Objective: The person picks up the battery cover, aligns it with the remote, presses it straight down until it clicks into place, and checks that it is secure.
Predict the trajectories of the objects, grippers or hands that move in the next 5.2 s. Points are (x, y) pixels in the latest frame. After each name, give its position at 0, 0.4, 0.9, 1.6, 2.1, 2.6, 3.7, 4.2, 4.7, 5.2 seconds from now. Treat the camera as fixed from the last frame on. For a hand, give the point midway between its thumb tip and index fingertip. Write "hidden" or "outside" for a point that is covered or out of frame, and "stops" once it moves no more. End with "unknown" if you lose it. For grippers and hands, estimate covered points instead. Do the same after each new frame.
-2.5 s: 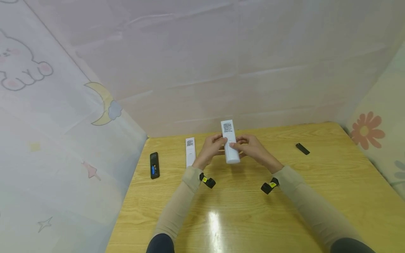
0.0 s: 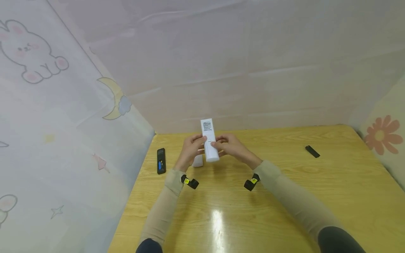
white remote control: (209, 140) (204, 140) (198, 139) (190, 137) (188, 138) (184, 141) (180, 149) stops
left hand: (210, 136) (204, 136) (198, 135) (190, 133) (187, 135) (184, 138) (181, 147) (180, 149) stops
right hand: (217, 143) (211, 144) (205, 142) (197, 141) (196, 143) (191, 145) (188, 154) (187, 156) (186, 158) (184, 159)

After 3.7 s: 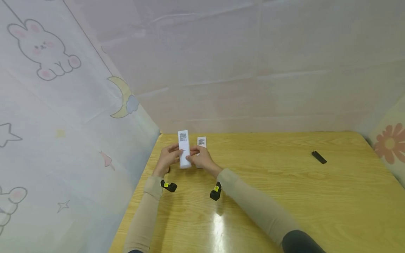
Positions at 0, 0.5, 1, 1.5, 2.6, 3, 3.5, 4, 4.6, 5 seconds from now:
left hand: (185, 147) (184, 149) (183, 151) (183, 152) (184, 155) (184, 155) (182, 156) (181, 154) (175, 153) (171, 151)
right hand: (192, 154) (191, 156) (190, 158) (188, 159) (190, 161) (190, 162) (190, 166) (190, 160) (193, 157) (199, 153)

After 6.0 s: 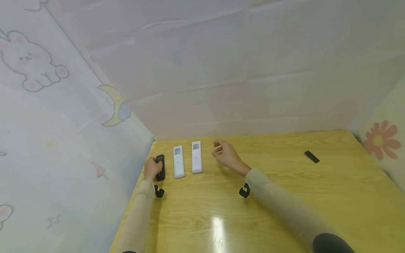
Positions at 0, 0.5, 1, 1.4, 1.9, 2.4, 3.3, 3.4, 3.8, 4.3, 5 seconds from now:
black remote control: (161, 167) (161, 166) (159, 167) (158, 167) (159, 166) (160, 166) (157, 162) (157, 162) (161, 160) (165, 159) (169, 156)
left hand: (161, 161) (161, 160) (161, 160) (160, 160) (161, 159) (163, 160) (162, 156) (163, 156) (165, 154) (169, 153) (172, 151)
right hand: (216, 148) (226, 144) (237, 139) (246, 135) (257, 133) (265, 133) (281, 133) (282, 134) (288, 138) (296, 142) (306, 145)

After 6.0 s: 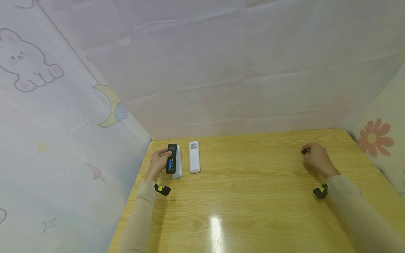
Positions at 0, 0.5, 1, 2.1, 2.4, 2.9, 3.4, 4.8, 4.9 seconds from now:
black remote control: (171, 158) (173, 159) (174, 158) (180, 156) (183, 156) (186, 155) (190, 153) (201, 150) (202, 150)
black battery cover: (306, 151) (305, 151) (306, 152) (305, 155) (301, 153) (296, 149) (291, 147) (274, 141) (273, 140)
left hand: (172, 151) (173, 150) (175, 150) (181, 148) (184, 148) (187, 147) (191, 145) (201, 142) (202, 142)
right hand: (311, 152) (313, 152) (311, 152) (309, 147) (305, 145) (302, 143) (299, 141) (282, 134) (281, 134)

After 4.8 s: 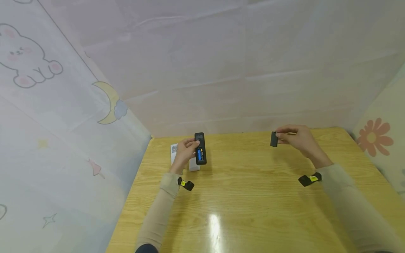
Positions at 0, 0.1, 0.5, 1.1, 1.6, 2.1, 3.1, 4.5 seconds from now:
black remote control: (201, 148) (201, 148) (207, 148) (213, 150) (215, 148) (219, 148) (226, 149) (232, 148)
black battery cover: (274, 139) (273, 139) (266, 137) (260, 136) (255, 137) (250, 139) (246, 141) (239, 145)
left hand: (201, 140) (202, 140) (207, 140) (213, 141) (216, 140) (219, 139) (227, 139) (233, 139)
right hand: (282, 133) (281, 132) (274, 132) (268, 130) (262, 131) (256, 132) (252, 135) (245, 139)

